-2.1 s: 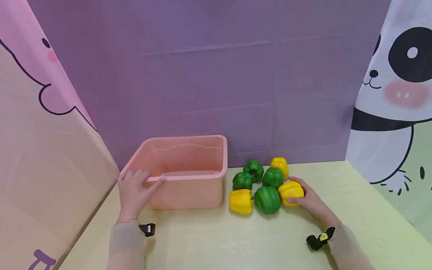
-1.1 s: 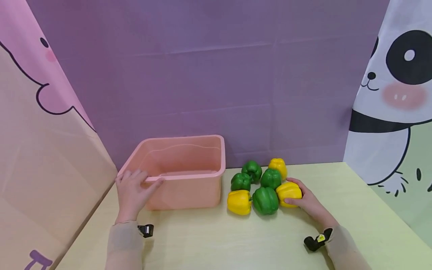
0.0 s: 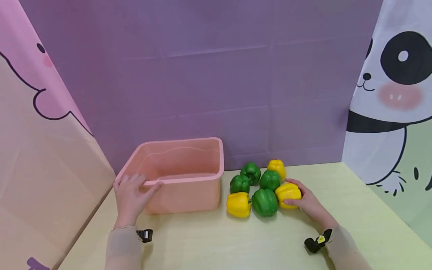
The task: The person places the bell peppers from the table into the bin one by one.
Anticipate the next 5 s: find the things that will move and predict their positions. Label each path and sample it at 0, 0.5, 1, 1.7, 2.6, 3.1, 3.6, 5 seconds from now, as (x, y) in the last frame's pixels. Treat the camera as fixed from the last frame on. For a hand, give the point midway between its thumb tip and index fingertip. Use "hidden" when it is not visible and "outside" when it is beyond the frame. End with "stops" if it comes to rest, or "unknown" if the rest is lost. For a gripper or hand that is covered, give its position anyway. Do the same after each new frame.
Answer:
yellow bell pepper: (288, 196) (288, 194) (290, 190) (292, 188) (288, 183) (285, 181) (280, 177) (257, 164)
right hand: (277, 188) (277, 187) (279, 183) (281, 181) (278, 176) (275, 175) (269, 171) (248, 159)

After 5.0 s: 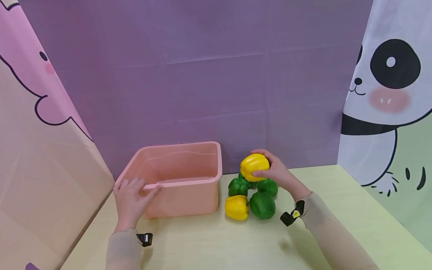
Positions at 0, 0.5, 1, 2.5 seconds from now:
yellow bell pepper: (254, 167) (244, 165) (234, 162) (208, 163)
right hand: (245, 162) (235, 159) (224, 156) (199, 159)

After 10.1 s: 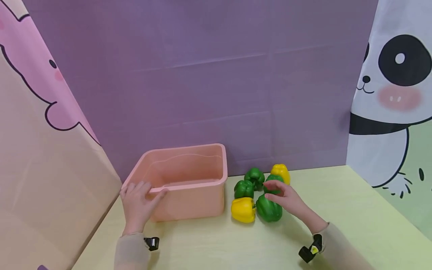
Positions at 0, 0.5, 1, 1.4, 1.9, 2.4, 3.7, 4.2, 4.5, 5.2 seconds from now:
green bell pepper: (269, 208) (269, 208) (269, 208) (269, 208) (269, 208) (270, 205) (269, 196) (265, 190) (260, 188) (252, 179)
right hand: (257, 187) (256, 198) (257, 203) (257, 202) (257, 201) (258, 200) (255, 199) (251, 194) (247, 192) (238, 182)

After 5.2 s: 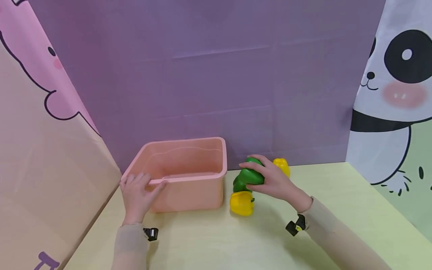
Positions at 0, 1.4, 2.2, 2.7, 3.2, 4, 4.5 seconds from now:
green bell pepper: (252, 172) (221, 155) (207, 156) (202, 156) (200, 160) (201, 167) (201, 168)
right hand: (237, 176) (207, 160) (194, 160) (190, 160) (188, 160) (190, 167) (191, 169)

